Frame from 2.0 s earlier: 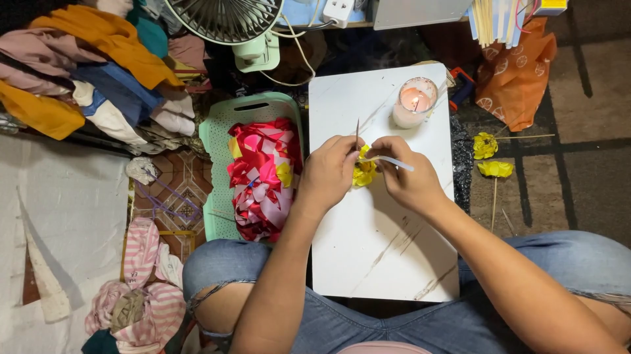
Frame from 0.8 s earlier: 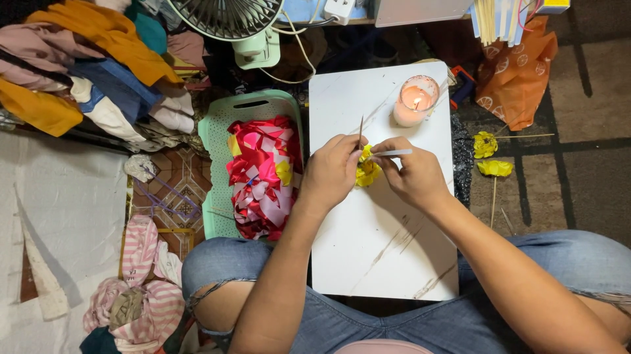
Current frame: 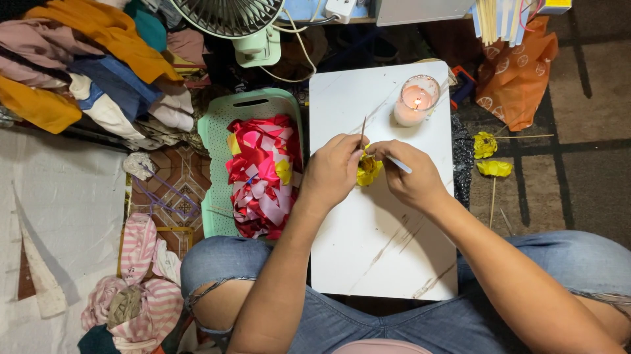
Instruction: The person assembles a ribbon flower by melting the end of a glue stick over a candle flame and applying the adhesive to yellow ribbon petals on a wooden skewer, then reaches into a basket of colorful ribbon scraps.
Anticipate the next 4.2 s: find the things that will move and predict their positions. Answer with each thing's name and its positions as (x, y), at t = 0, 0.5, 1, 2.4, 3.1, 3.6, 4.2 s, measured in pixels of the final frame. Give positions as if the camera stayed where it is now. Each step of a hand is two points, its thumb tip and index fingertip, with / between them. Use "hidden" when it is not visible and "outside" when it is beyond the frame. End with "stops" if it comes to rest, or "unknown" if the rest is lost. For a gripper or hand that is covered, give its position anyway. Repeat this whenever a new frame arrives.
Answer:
translucent glue stick: (392, 160) (390, 158) (384, 154) (387, 153) (389, 169) (397, 156) (422, 142)
right hand: (383, 155)/(378, 158) (381, 154)/(373, 155) (377, 161)/(378, 153) (378, 158)/(376, 153) (383, 172)/(384, 162) (388, 160)/(387, 152) (401, 144)/(411, 141)

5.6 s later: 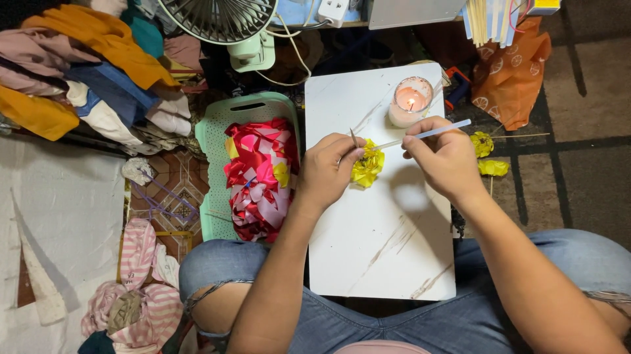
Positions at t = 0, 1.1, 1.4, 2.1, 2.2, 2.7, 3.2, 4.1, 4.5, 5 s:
translucent glue stick: (422, 135) (403, 155) (402, 159) (397, 162) (397, 163) (394, 166) (395, 165) (468, 103) (452, 112) (446, 113)
left hand: (359, 147)/(365, 143) (362, 148)/(368, 144) (362, 149)/(369, 145) (364, 151)/(369, 146) (363, 151)/(369, 146) (365, 151)/(369, 148) (363, 149)/(363, 146) (363, 153)/(360, 148) (363, 162)/(363, 147) (357, 156)/(358, 153)
right hand: (408, 141)/(409, 137) (399, 157)/(390, 159) (402, 159)/(390, 167) (400, 167)/(389, 169) (399, 167)/(389, 170) (396, 171)/(384, 175) (391, 172)/(383, 171) (462, 103)/(456, 97) (444, 111)/(439, 106) (441, 114)/(436, 107)

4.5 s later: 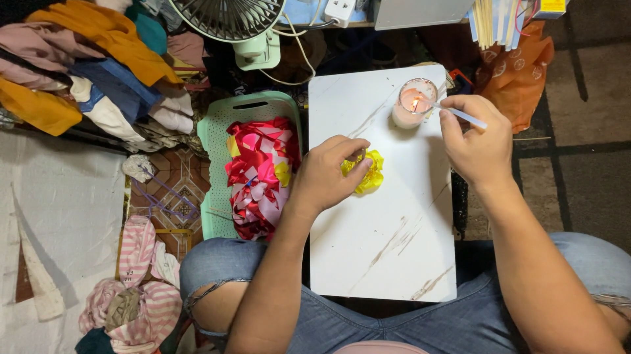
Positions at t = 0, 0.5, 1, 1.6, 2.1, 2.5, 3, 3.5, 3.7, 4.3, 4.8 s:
translucent glue stick: (456, 113) (450, 114) (449, 114) (448, 112) (448, 112) (465, 112) (397, 159) (393, 165) (395, 167) (396, 162) (398, 153)
right hand: (448, 112)/(444, 107) (445, 115)/(440, 108) (438, 112)/(438, 106) (433, 110)/(440, 105) (434, 109)/(440, 105) (456, 105)/(449, 108) (394, 162)/(389, 157) (382, 168)/(379, 161) (382, 169)/(379, 160) (384, 162)/(383, 160) (384, 158)/(384, 154)

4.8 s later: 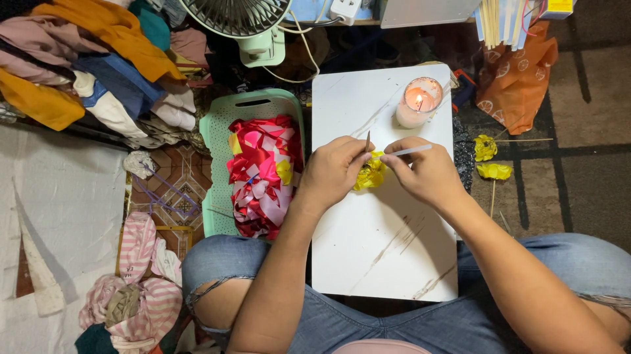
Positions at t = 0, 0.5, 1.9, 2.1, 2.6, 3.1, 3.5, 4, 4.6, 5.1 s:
translucent glue stick: (402, 152) (398, 151) (481, 102) (465, 106) (463, 107) (463, 106) (463, 106) (462, 107) (450, 129) (398, 156)
right hand: (388, 157)/(388, 153) (387, 156)/(398, 162) (464, 100)/(468, 97) (447, 106)/(450, 99) (448, 106)/(451, 101) (447, 106)/(449, 101) (447, 106)/(450, 101) (448, 106)/(450, 100) (433, 128)/(433, 128) (391, 159)/(388, 155)

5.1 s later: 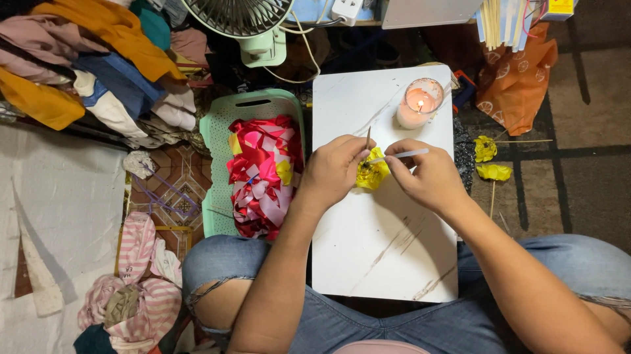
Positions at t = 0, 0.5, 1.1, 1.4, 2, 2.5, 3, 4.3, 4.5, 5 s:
translucent glue stick: (398, 156) (399, 158) (397, 161) (398, 156) (396, 165) (408, 178) (477, 126) (456, 111) stops
right hand: (392, 159)/(388, 155) (394, 157)/(387, 153) (395, 163)/(388, 158) (396, 160)/(390, 152) (392, 166)/(391, 163) (400, 178)/(399, 180) (459, 123)/(449, 122) (438, 107)/(450, 105) stops

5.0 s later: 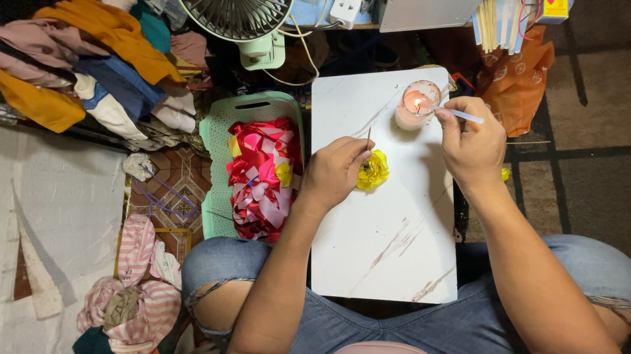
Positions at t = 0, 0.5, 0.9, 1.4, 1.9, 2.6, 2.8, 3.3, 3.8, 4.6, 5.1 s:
translucent glue stick: (455, 112) (457, 112) (440, 147) (389, 167) (391, 163) (399, 156) (395, 160) (397, 166) (394, 160) (400, 152) (398, 156)
right hand: (437, 108)/(449, 107) (437, 108)/(449, 106) (423, 139)/(427, 145) (380, 168)/(383, 166) (381, 161)/(386, 160) (389, 158)/(389, 154) (385, 160)/(383, 155) (389, 166)/(382, 160) (384, 164)/(380, 159) (385, 161)/(387, 170) (387, 165)/(389, 172)

